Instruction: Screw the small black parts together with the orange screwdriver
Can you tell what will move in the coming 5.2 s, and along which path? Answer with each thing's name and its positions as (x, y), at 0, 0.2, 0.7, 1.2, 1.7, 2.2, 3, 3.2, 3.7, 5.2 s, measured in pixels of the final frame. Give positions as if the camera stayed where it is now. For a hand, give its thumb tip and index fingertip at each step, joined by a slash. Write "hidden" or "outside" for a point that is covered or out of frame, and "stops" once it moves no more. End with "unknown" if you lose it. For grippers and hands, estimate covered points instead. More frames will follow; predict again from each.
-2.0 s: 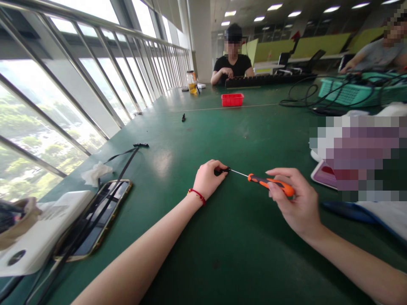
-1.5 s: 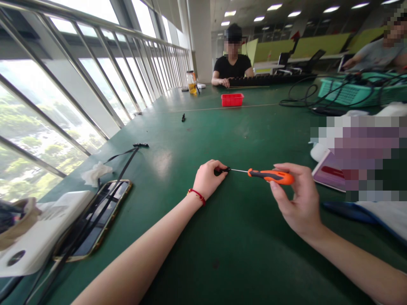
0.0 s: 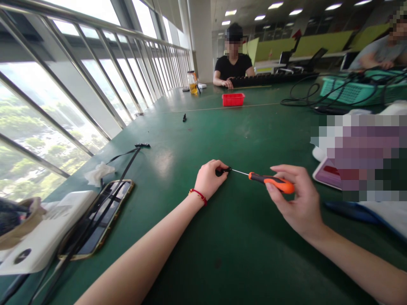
orange and black screwdriver: (266, 180) (266, 179) (266, 178) (265, 186) (262, 188) (263, 188) (262, 188) (261, 188) (261, 189) (256, 164)
small black part assembly: (223, 171) (222, 170) (223, 171) (222, 171) (223, 171) (223, 171) (223, 171) (223, 171) (223, 171) (237, 170)
left hand: (225, 173)/(228, 171) (225, 173)/(228, 171) (224, 174)/(229, 171) (224, 174)/(229, 171) (224, 175)/(229, 171) (225, 174)/(229, 171) (224, 175)/(229, 171) (224, 175)/(229, 171) (224, 174)/(229, 172) (235, 174)/(240, 171)
right hand: (267, 184)/(270, 173) (267, 184)/(270, 173) (268, 184)/(271, 172) (265, 188)/(258, 184) (261, 191)/(254, 187) (262, 191)/(255, 187) (261, 192)/(253, 187) (260, 194)/(253, 185) (261, 195)/(257, 187) (250, 182)/(248, 168)

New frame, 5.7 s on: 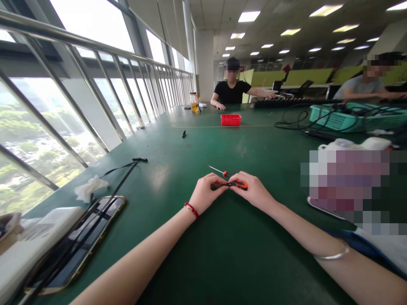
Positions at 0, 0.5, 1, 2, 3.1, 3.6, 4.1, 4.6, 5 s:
orange and black screwdriver: (230, 177) (230, 181) (230, 181) (231, 182) (245, 186) stops
small black part assembly: (227, 184) (227, 187) (228, 188) (226, 187) (211, 180) stops
left hand: (227, 187)/(228, 186) (227, 188)/(228, 188) (225, 190)/(229, 187) (224, 190)/(228, 186) (212, 182)/(213, 182) stops
right hand: (231, 186)/(228, 184) (231, 190)/(229, 188) (230, 191)/(229, 189) (230, 190)/(227, 189) (241, 186)/(242, 187) (241, 185)/(240, 186) (240, 186)/(240, 188) (242, 182)/(247, 176) (239, 184)/(246, 174)

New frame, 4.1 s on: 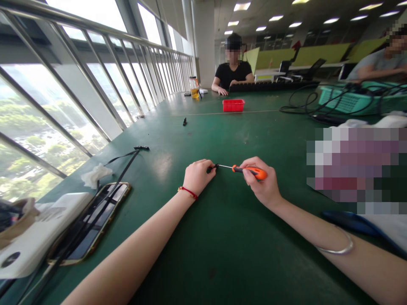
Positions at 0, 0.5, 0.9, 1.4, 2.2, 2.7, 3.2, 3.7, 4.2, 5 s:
small black part assembly: (212, 168) (213, 168) (213, 168) (212, 168) (212, 163) (230, 171) (214, 168) (164, 161) stops
left hand: (214, 169)/(214, 170) (213, 169)/(214, 170) (212, 170)/(214, 170) (212, 169)/(214, 171) (214, 164)/(214, 165) (227, 173)/(227, 172) (216, 171)/(217, 172) (168, 161)/(166, 162) (163, 161)/(162, 161) (163, 160)/(162, 160)
right hand: (242, 170)/(242, 172) (244, 166)/(248, 160) (241, 169)/(247, 159) (238, 171)/(241, 167) (237, 170)/(235, 166) (232, 174)/(230, 172) (235, 171)/(233, 169) (235, 173)/(233, 171) stops

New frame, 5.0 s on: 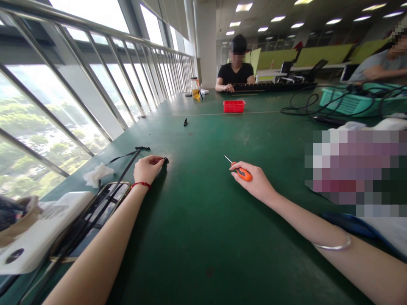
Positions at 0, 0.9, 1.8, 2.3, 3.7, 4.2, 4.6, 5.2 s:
orange and black screwdriver: (238, 169) (238, 169) (247, 165) (238, 163) (241, 163) (248, 179) (246, 175) (241, 170)
small black part assembly: (164, 161) (162, 161) (222, 172) (223, 171) (220, 169) (214, 166) (216, 167) (230, 172)
left hand: (164, 160)/(162, 160) (164, 159)/(163, 161) (223, 173)/(226, 170) (221, 174)/(226, 169) (223, 172)/(224, 171) (216, 168)/(219, 166) (217, 169)/(221, 167) (228, 174)/(232, 174)
right hand: (234, 175)/(231, 173) (234, 175)/(231, 173) (241, 166)/(241, 163) (234, 171)/(230, 162) (235, 164)/(234, 161) (241, 177)/(244, 178) (238, 175)/(237, 175) (234, 176)/(233, 172)

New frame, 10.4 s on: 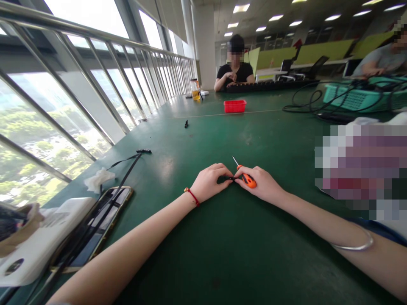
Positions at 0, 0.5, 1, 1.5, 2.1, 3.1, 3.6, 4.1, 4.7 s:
orange and black screwdriver: (244, 174) (244, 175) (245, 174) (244, 174) (244, 174) (246, 175) (247, 174) (252, 166) (249, 169)
right hand: (237, 182)/(236, 180) (236, 184)/(236, 180) (237, 182)/(235, 179) (237, 181)/(235, 179) (236, 180)/(235, 179) (239, 179)/(236, 178) (239, 178)/(238, 179) (242, 167)/(244, 170) (238, 173)/(240, 175)

